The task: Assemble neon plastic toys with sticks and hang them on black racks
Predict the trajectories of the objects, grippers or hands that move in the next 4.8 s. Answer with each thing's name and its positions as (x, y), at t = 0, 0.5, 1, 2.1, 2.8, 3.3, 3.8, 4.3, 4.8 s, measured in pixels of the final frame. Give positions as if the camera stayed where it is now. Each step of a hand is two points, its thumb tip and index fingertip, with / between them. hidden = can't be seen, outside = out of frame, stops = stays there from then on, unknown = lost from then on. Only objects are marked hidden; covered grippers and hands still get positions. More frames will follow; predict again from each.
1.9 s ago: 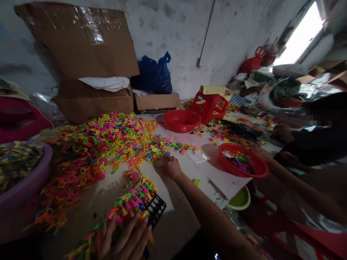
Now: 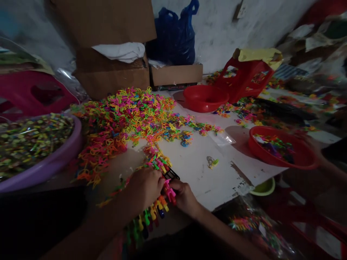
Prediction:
black rack of neon toys: (146, 195) (144, 200) (144, 198) (143, 195) (140, 198) (139, 202) (137, 202) (135, 199) (132, 192)
pink plastic toy: (170, 191) (170, 194) (166, 192) (167, 193) (161, 200) (159, 206) (156, 206) (153, 197) (155, 205)
left hand: (161, 173)/(159, 181) (153, 179)/(155, 182) (151, 183)/(158, 186) (153, 178)/(160, 179) (146, 179)/(153, 181) (144, 180)/(148, 185) (143, 182)/(149, 184) (143, 178)/(151, 182) (149, 208)/(161, 198)
right hand: (162, 192)/(163, 196) (163, 196)/(162, 196) (162, 195)/(158, 186) (163, 196)/(163, 199) (157, 201)/(152, 200) (159, 201)/(153, 193) (154, 205)/(147, 200) (152, 196)/(155, 196) (171, 167)/(170, 171)

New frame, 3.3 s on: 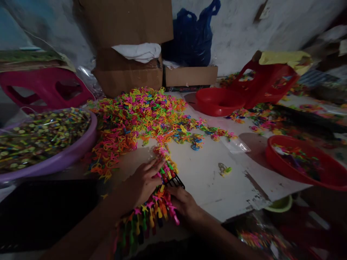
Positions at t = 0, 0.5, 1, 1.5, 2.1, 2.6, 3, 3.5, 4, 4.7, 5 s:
black rack of neon toys: (149, 202) (147, 202) (145, 199) (143, 191) (142, 194) (145, 209) (142, 191) (143, 190) (142, 190) (146, 203) (140, 191)
pink plastic toy: (172, 211) (170, 210) (164, 199) (168, 209) stops
orange and blue plastic toy: hidden hidden hidden hidden (203, 142) (189, 202) (173, 199) (169, 204) stops
pink, yellow and blue plastic toy: hidden hidden hidden hidden hidden (199, 144) (199, 144) (199, 144) (214, 142) (181, 187) (173, 193)
left hand: (155, 181)/(159, 187) (154, 182)/(160, 185) (154, 179)/(161, 184) (159, 210)/(172, 201) (161, 204)/(167, 181) (177, 183)/(182, 167) (157, 212)/(168, 201) (158, 205)/(173, 196) (160, 201)/(171, 185) (172, 192)/(178, 173) (160, 207)/(169, 199)
right hand: (168, 204)/(162, 195) (164, 208)/(157, 202) (161, 198)/(163, 198) (182, 170)/(180, 174) (214, 149)/(214, 140) (184, 217)/(182, 207) (165, 194)/(166, 201) (184, 169)/(182, 173) (211, 143)/(211, 146) (176, 201)/(173, 197) (167, 193)/(169, 195)

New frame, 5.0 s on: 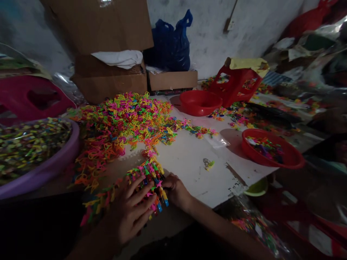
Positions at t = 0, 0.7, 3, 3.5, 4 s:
pink, yellow and blue plastic toy: (162, 193) (160, 195) (162, 200) stops
orange and green plastic toy: hidden hidden outside (190, 203) (168, 189)
left hand: (148, 208)/(157, 199) (149, 202)/(158, 188) outside (159, 233)/(158, 205) (147, 217)/(154, 197)
right hand: (155, 194)/(158, 196) (155, 192)/(157, 194) (231, 213)/(229, 208) (179, 206)/(175, 207) (159, 190)/(163, 195)

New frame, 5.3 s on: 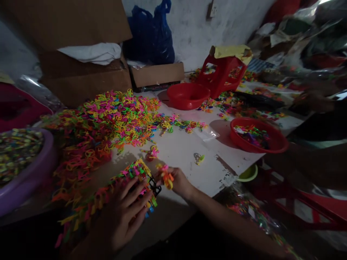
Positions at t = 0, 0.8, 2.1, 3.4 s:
black rack of neon toys: (111, 202) (116, 198) (114, 200) (103, 227)
pink and orange plastic toy: (166, 176) (154, 191) (154, 194) hidden
pink and yellow plastic toy: (153, 152) (153, 152) (162, 176) hidden
left hand: (143, 206)/(154, 192) (142, 203)/(152, 183) (146, 202)/(153, 185) outside
right hand: (157, 179)/(156, 179) (155, 188)/(153, 193) (158, 183)/(157, 184) (155, 223)/(146, 208)

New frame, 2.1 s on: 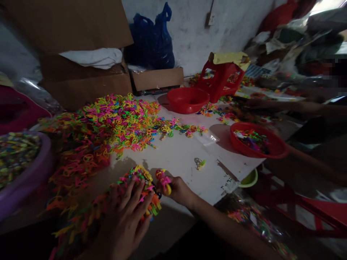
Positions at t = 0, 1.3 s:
black rack of neon toys: (114, 208) (103, 239)
left hand: (148, 210)/(155, 191) outside
right hand: (159, 190)/(159, 190) (158, 235)/(148, 218)

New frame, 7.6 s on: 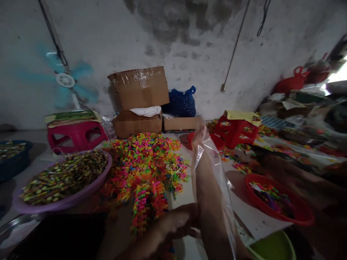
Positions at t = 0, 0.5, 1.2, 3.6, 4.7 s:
black rack of neon toys: (150, 213) (150, 213) (150, 213) outside (153, 257)
clear plastic bag: (211, 189) (163, 166) (162, 172) (154, 199) (154, 213)
left hand: (203, 211)/(206, 209) (158, 167)/(152, 169) (154, 174)/(153, 174) unknown

